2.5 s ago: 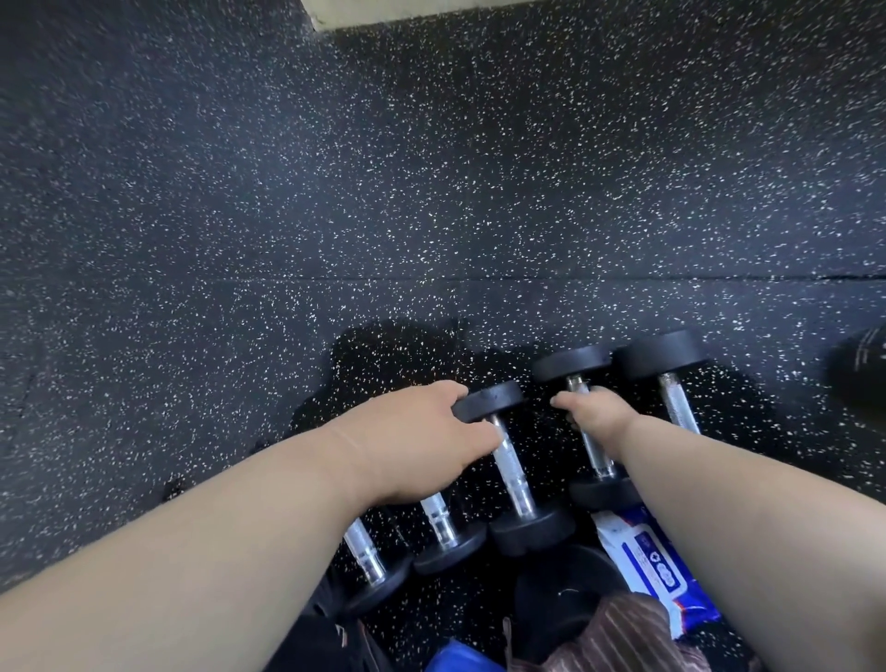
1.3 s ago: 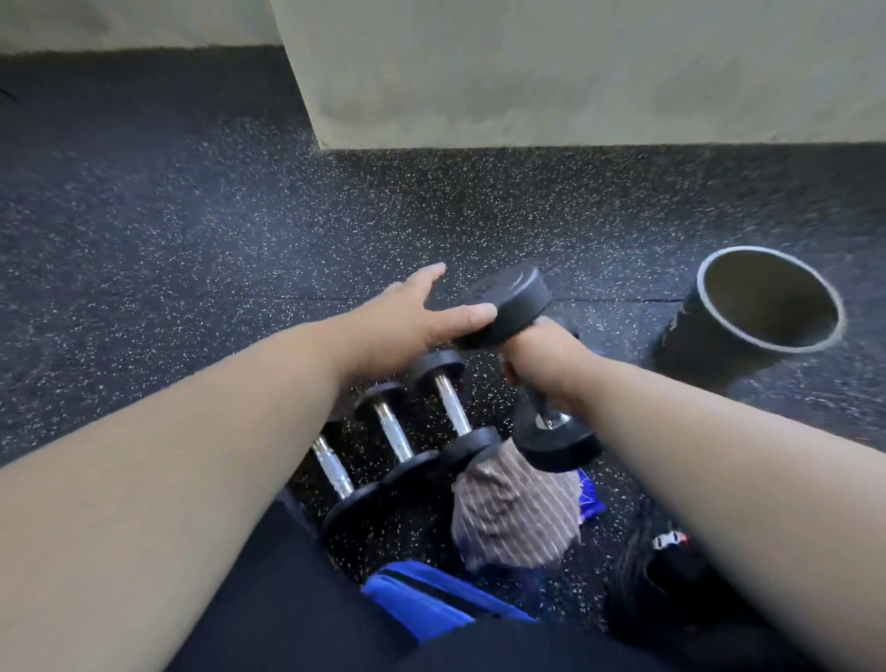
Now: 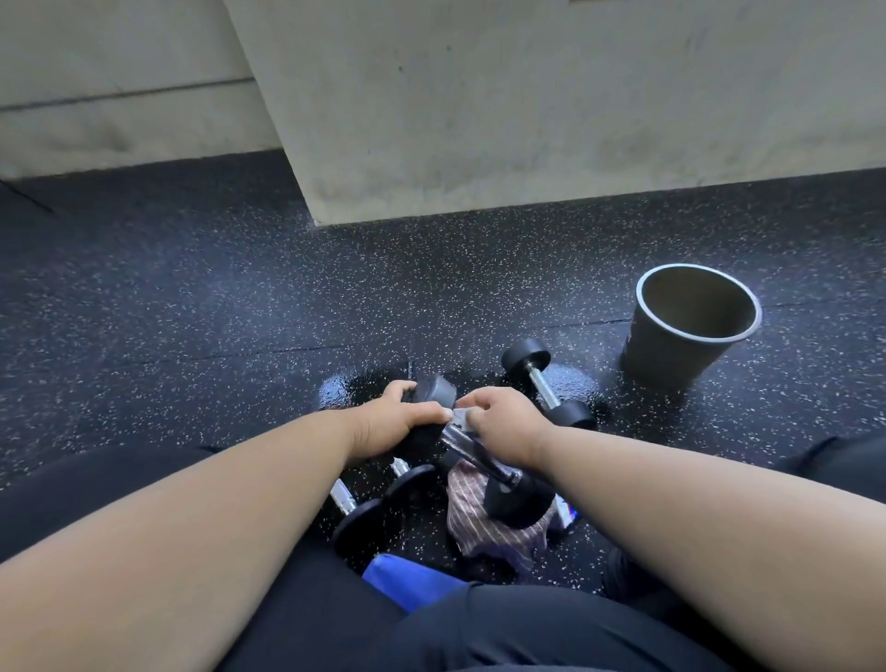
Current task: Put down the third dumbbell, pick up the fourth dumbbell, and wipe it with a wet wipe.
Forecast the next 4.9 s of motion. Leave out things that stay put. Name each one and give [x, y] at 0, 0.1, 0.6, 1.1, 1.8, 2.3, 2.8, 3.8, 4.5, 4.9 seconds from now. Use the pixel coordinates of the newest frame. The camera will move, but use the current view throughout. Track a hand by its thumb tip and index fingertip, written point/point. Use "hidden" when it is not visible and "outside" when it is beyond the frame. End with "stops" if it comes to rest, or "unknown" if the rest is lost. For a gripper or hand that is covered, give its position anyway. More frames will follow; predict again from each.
white wet wipe: [461, 421] [456, 427] [452, 419] hidden hidden hidden hidden hidden hidden [460, 403]
left hand: [452, 417]/[422, 390] [446, 419]/[422, 393] [455, 419]/[425, 391] [456, 419]/[426, 386] [463, 427]/[433, 380] [470, 431]/[434, 383] [456, 410]/[430, 385] stops
right hand: [471, 414]/[453, 413] [461, 414]/[450, 411] [451, 425]/[459, 418] [443, 433]/[455, 433] [445, 440]/[450, 438] [454, 441]/[454, 437] [438, 422]/[456, 427] [431, 428]/[457, 432] [435, 427]/[457, 431] [443, 414]/[436, 422]

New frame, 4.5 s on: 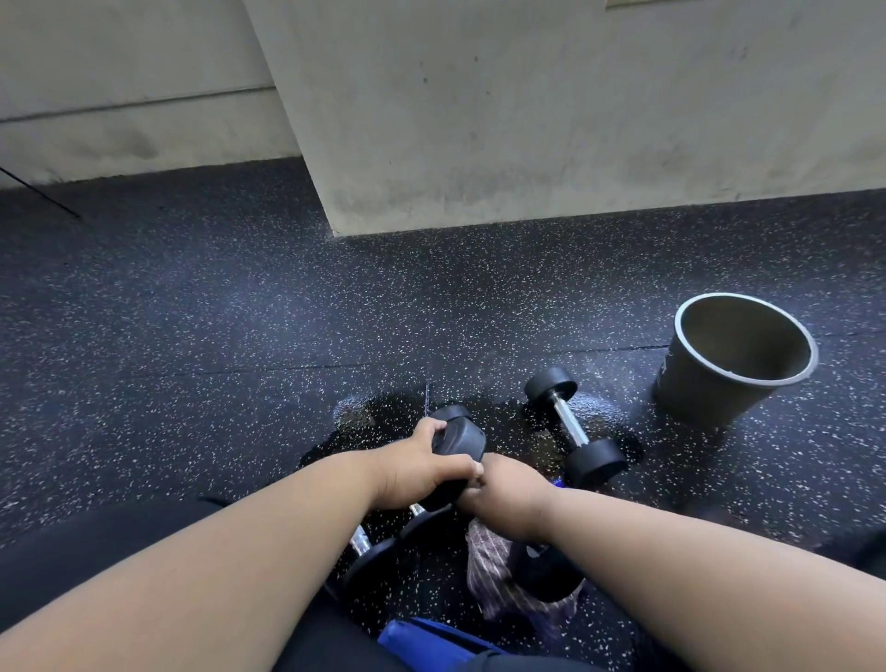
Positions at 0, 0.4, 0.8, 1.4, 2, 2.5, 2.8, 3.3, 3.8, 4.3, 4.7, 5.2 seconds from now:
white wet wipe: hidden [486, 457] [487, 459] [485, 468] [476, 462] [451, 491] [464, 481] [472, 474] [473, 480] [473, 485] stops
left hand: [481, 471]/[453, 432] [477, 469]/[450, 427] [478, 472]/[449, 430] [475, 470]/[445, 428] [469, 468]/[442, 433] [455, 453]/[437, 449] [457, 455]/[439, 445] [480, 468]/[444, 435] [484, 461]/[447, 445] [481, 459]/[443, 445] [490, 467]/[449, 439] [486, 467]/[446, 437]
right hand: [459, 486]/[484, 495] [468, 470]/[460, 477] [479, 466]/[475, 474] [496, 480]/[497, 491] [475, 470]/[473, 485] [467, 485]/[443, 472] [450, 484]/[457, 481] [462, 485]/[468, 494] [464, 488]/[486, 491] [454, 486]/[470, 497] [457, 486]/[478, 495] [469, 514]/[467, 507]

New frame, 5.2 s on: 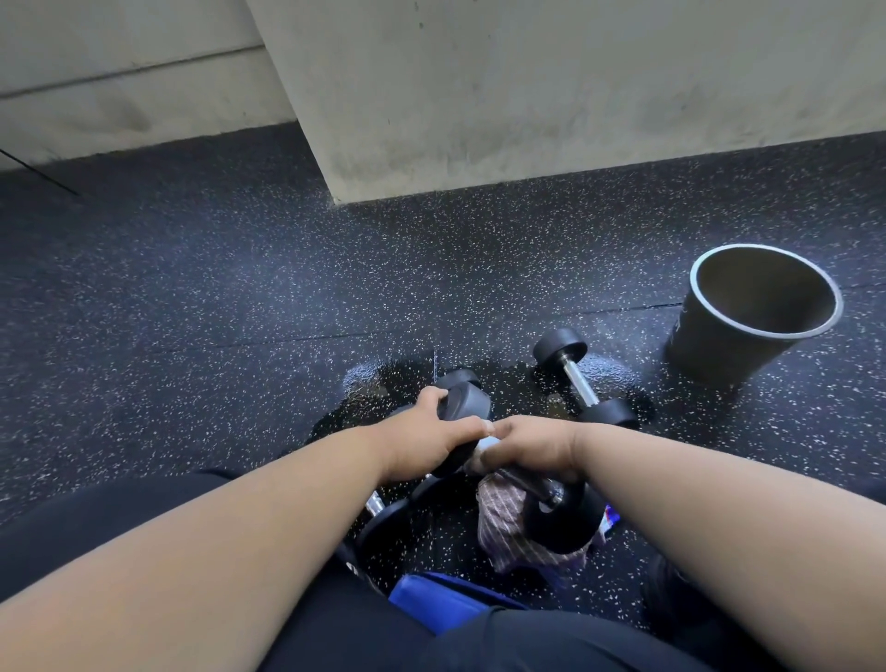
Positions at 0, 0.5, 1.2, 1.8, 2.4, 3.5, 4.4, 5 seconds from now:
black dumbbell with chrome handle: [511, 472] [511, 469] [516, 474] [508, 466] [504, 469] [498, 459] [500, 456] [515, 468]
white wet wipe: [485, 449] [499, 433] [494, 432] [490, 431] [524, 457] [502, 435] hidden hidden
left hand: [493, 427]/[453, 400] [490, 424]/[454, 400] [505, 440]/[461, 393] [490, 424]/[450, 401] [486, 428]/[448, 406] [473, 406]/[443, 405] [479, 406]/[446, 407] [502, 427]/[465, 387]
right hand: [476, 473]/[475, 467] [488, 428]/[494, 425] [469, 433]/[457, 452] [488, 431]/[486, 450] [543, 465]/[549, 479] [505, 429]/[507, 427] [527, 498]/[553, 474] [498, 429]/[490, 441]

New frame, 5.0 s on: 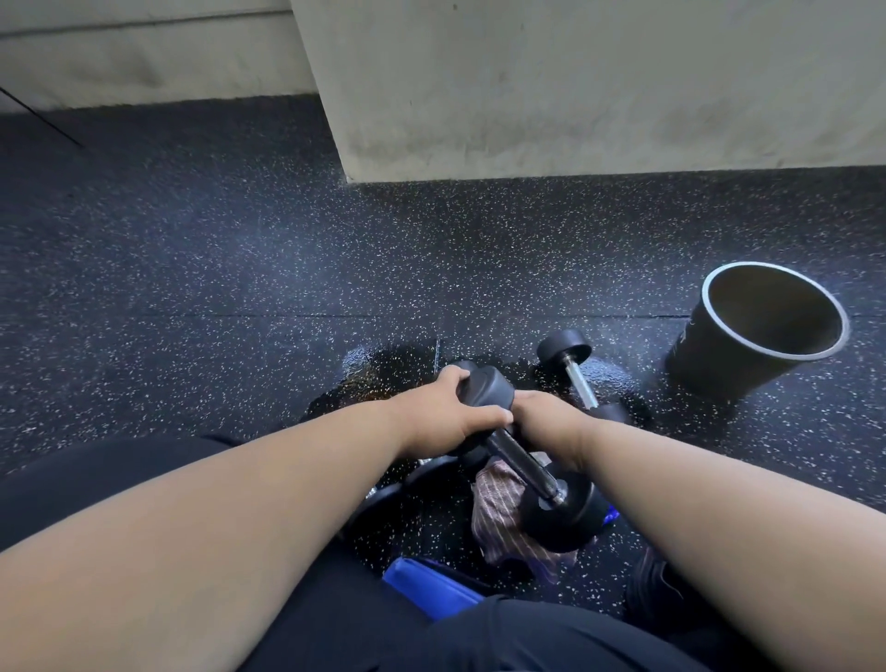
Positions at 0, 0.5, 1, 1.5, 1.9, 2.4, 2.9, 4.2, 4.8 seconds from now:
white wet wipe: hidden hidden [549, 467] [534, 452] [504, 422] [560, 474] [513, 430] hidden [490, 449]
right hand: [505, 421]/[496, 432] [510, 439]/[512, 463] [546, 465]/[546, 466] [556, 458]/[541, 466] [510, 427]/[509, 418] [559, 474]/[554, 469] [519, 428]/[511, 436] [477, 455]/[491, 451] [510, 493]/[507, 470]

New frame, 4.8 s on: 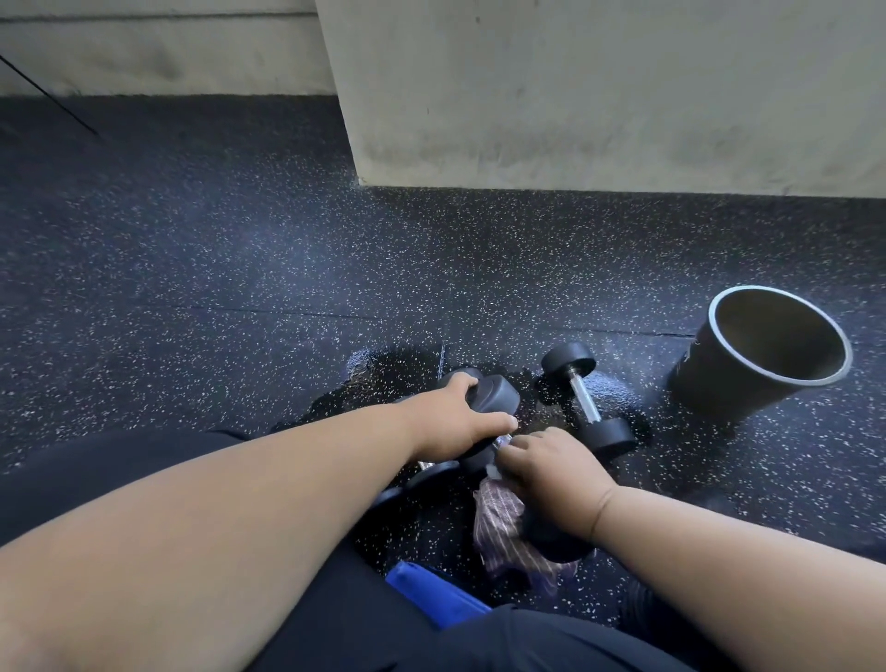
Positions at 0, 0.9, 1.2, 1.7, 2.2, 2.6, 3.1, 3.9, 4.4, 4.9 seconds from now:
white wet wipe: [498, 457] [537, 495] [551, 509] [560, 507] [553, 487] [548, 472] [554, 512] [547, 512] [542, 488] [538, 464]
right hand: [516, 502]/[515, 479] [540, 516]/[548, 515] [561, 508]/[569, 501] [570, 492]/[573, 499] [563, 485]/[563, 498] [565, 477]/[532, 481] [558, 501]/[530, 461] [548, 504]/[528, 467] [502, 514]/[518, 470] [542, 517]/[527, 470]

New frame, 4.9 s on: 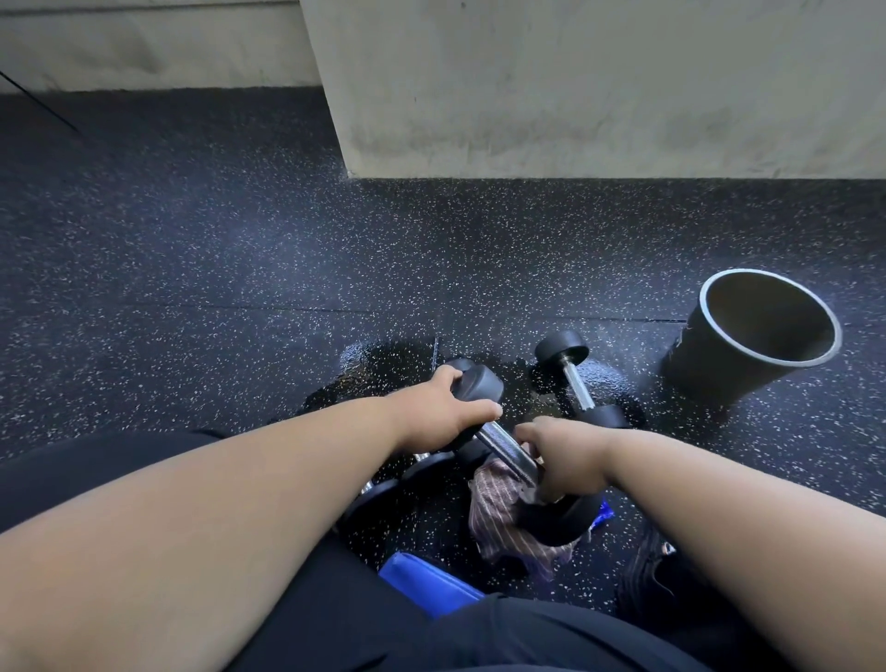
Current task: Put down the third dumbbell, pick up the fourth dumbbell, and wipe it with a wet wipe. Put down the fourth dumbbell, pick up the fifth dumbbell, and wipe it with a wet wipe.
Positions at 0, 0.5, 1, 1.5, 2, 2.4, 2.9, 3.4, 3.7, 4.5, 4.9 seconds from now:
black dumbbell with chrome handle: [511, 454] [512, 456] [514, 454] [517, 446] [516, 436] [530, 376] [528, 344] [513, 371] [512, 369] [520, 365] [520, 365]
white wet wipe: [530, 452] [543, 493] [540, 497] hidden hidden hidden hidden hidden hidden hidden hidden
left hand: [504, 411]/[466, 379] [503, 410]/[466, 381] [503, 409]/[464, 371] [503, 399]/[464, 368] [511, 388]/[477, 370] [478, 344]/[460, 351] [446, 352]/[427, 345] [455, 343]/[437, 340] [461, 340]/[446, 336] [484, 345]/[467, 340] [483, 350]/[466, 346]
right hand: [536, 504]/[519, 458] [552, 478]/[511, 443] [546, 498]/[516, 452] [558, 424]/[531, 432] [490, 449]/[512, 452] [510, 386]/[531, 401] [522, 361]/[533, 371] [508, 394]/[519, 402] [504, 384]/[521, 391] [586, 362]/[583, 358] [556, 376]/[570, 379]

